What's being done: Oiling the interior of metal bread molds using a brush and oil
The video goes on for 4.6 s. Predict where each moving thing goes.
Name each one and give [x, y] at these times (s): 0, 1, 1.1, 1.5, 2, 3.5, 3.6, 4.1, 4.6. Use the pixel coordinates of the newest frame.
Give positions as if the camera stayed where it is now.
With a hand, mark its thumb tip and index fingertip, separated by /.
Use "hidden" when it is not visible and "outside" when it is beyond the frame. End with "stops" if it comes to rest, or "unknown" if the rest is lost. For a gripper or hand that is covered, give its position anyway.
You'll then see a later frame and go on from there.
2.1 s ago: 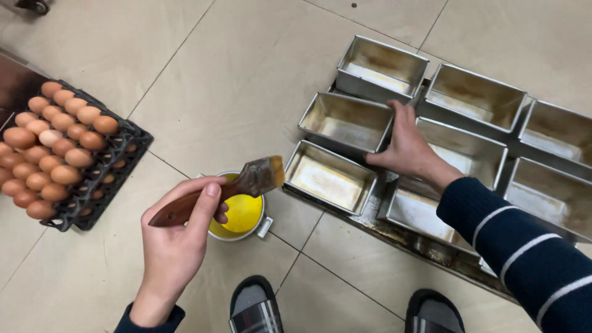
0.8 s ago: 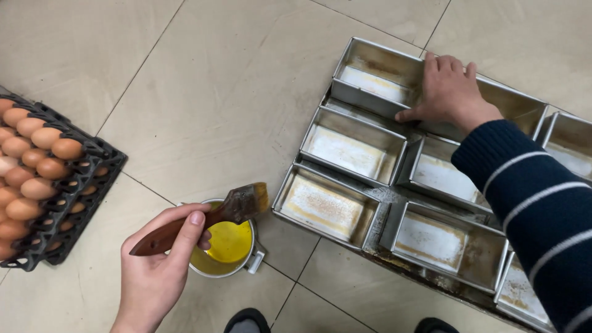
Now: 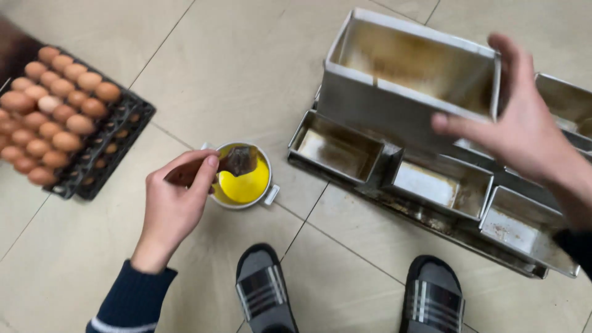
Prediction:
wooden-handled pastry brush: [222, 165] [219, 186] [208, 183] [236, 201] [316, 242] [340, 259] [333, 246] [334, 251] [348, 253]
rectangular metal bread mold: [412, 83] [343, 242] [339, 241] [336, 242] [334, 241] [331, 236] [331, 239] [334, 236] [336, 232]
left hand: [216, 162]/[220, 156] [221, 182]/[225, 176] [211, 184]/[214, 174] [237, 201]/[241, 195] [331, 234]/[330, 235] [349, 248]/[341, 260] [345, 246]/[336, 257] [348, 249]/[342, 257] [362, 247]/[356, 252]
right hand: [435, 129]/[490, 39] [362, 274]/[403, 220] [360, 276]/[400, 219] [359, 283]/[393, 220] [344, 288]/[381, 231] [351, 290]/[391, 231] [352, 291]/[391, 231] [356, 288]/[396, 229] [354, 285]/[398, 226]

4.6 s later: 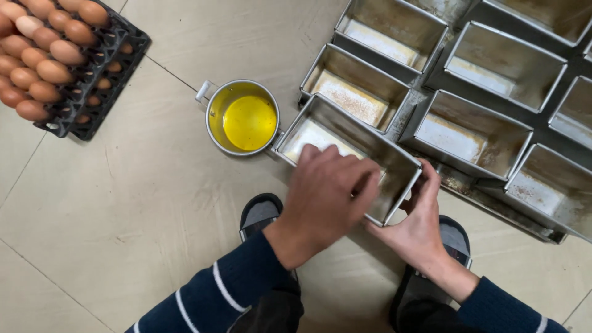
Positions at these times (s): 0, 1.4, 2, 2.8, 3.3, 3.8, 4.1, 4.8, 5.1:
wooden-handled pastry brush: [361, 183] [329, 156] [325, 166] [337, 183] [312, 174] [354, 184] [338, 170] [312, 169] [302, 169]
rectangular metal bread mold: [349, 159] [345, 165] [343, 171] [346, 169] [348, 165] [347, 165] [347, 166] [348, 166] [344, 170]
left hand: [378, 177]/[371, 183] [338, 179]/[342, 173] [333, 176]/[331, 178] [341, 181]/[345, 183] [326, 172]/[328, 171] [351, 195]/[353, 197] [345, 187]/[342, 185] [323, 172]/[325, 166] [322, 171]/[327, 165]

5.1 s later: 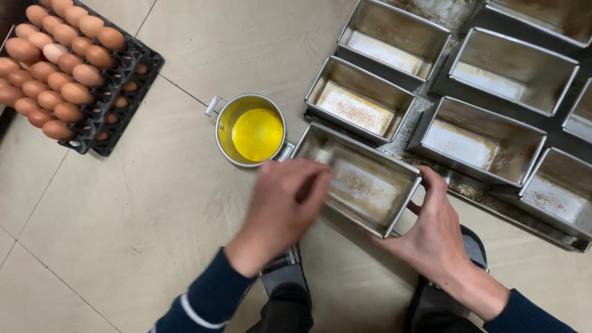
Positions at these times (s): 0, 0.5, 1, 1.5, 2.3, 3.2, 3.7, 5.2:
wooden-handled pastry brush: [309, 180] [236, 128] [216, 125] [250, 148] [308, 184] [337, 198] [322, 190] [332, 197]
rectangular metal bread mold: [353, 179] [355, 185] [358, 184] [357, 189] [351, 201] [355, 207] [361, 202] [350, 199]
left hand: [329, 182]/[334, 176] [243, 123]/[241, 125] [217, 117]/[222, 116] [253, 147]/[259, 143] [322, 181]/[324, 184] [332, 220]/[342, 210] [318, 206]/[327, 195] [330, 203]/[327, 202]
right hand: [374, 236]/[422, 167] [370, 234]/[418, 166] [371, 230]/[420, 166] [372, 236]/[414, 166] [361, 251]/[407, 163] [371, 256]/[400, 159] [378, 252]/[408, 156] [384, 254]/[382, 157]

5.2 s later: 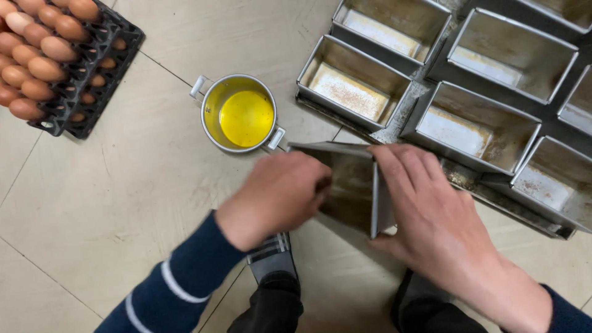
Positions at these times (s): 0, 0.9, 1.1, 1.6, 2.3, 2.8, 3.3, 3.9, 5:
wooden-handled pastry brush: [324, 185] [330, 181] [303, 164] [317, 166] [518, 224] [490, 172] [522, 241] [233, 105] [238, 121]
rectangular metal bread mold: [342, 188] [342, 180] [360, 174] [356, 172] [464, 65] [440, 74] [458, 74] [446, 86] [428, 86]
left hand: [321, 191]/[319, 191] [330, 178]/[324, 190] [314, 160]/[312, 172] [326, 159]/[331, 152] [511, 249]/[549, 216] [494, 209]/[514, 178] [497, 273]/[546, 258] [235, 101]/[235, 100] [248, 123]/[258, 107]
right hand: [375, 243]/[376, 145] [373, 239]/[396, 137] [384, 231]/[414, 131] [377, 226]/[420, 132] [474, 168]/[540, 123] [452, 150]/[556, 132] [449, 149]/[551, 139] [424, 157]/[534, 124] [414, 160]/[516, 120]

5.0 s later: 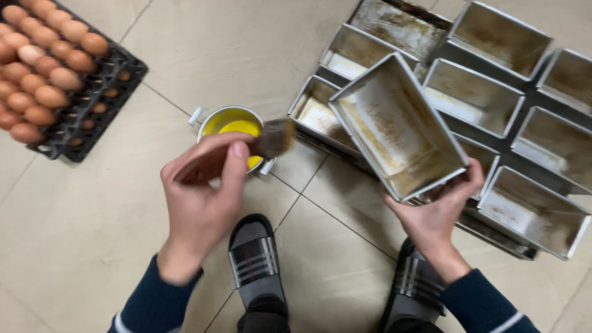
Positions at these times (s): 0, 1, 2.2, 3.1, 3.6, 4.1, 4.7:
wooden-handled pastry brush: [242, 151] [401, 205] [368, 183] [430, 243] [404, 195] [240, 143] [229, 145]
rectangular metal bread mold: [399, 129] [375, 143] [361, 156] [389, 143] [374, 145] [394, 139] [340, 196]
left hand: [251, 153]/[259, 139] [408, 218]/[404, 210] [386, 184]/[381, 194] [418, 264]/[421, 257] [394, 225]/[412, 207] [245, 145]/[255, 137] [231, 142]/[231, 143]
right hand: [391, 191]/[469, 158] [402, 196]/[464, 182] [373, 203]/[447, 186] [413, 193]/[462, 178] [409, 198]/[455, 178] [386, 197]/[459, 162] [360, 245]/[400, 185]

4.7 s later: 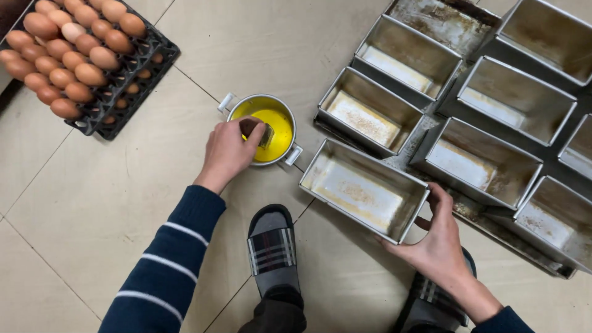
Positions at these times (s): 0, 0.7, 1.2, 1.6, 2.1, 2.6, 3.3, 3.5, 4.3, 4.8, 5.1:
wooden-handled pastry brush: [255, 130] [260, 147] [379, 265] [384, 265] [378, 238] [371, 228] [369, 225] [384, 235] [384, 237] [364, 225] [356, 216]
rectangular metal bread mold: [364, 191] [362, 197] [356, 199] [356, 201] [354, 196] [361, 195] [357, 192] [362, 191] [358, 186] [367, 186] [372, 184]
left hand: [258, 128]/[257, 128] [269, 144]/[274, 139] [367, 276]/[369, 279] [365, 280]/[370, 281] [360, 260]/[364, 265] [362, 249]/[372, 242] [350, 248]/[360, 248] [370, 258]/[373, 257] [363, 261]/[367, 267] [356, 244]/[371, 231] [348, 235]/[365, 221]
right hand: [382, 241]/[430, 183] [386, 245]/[418, 186] [386, 251]/[409, 196] [384, 252]/[413, 200] [382, 250]/[415, 200] [387, 245]/[421, 198] [385, 248]/[425, 199] [389, 245]/[429, 196] [385, 242]/[428, 193] [392, 237]/[435, 189] [395, 234]/[441, 188]

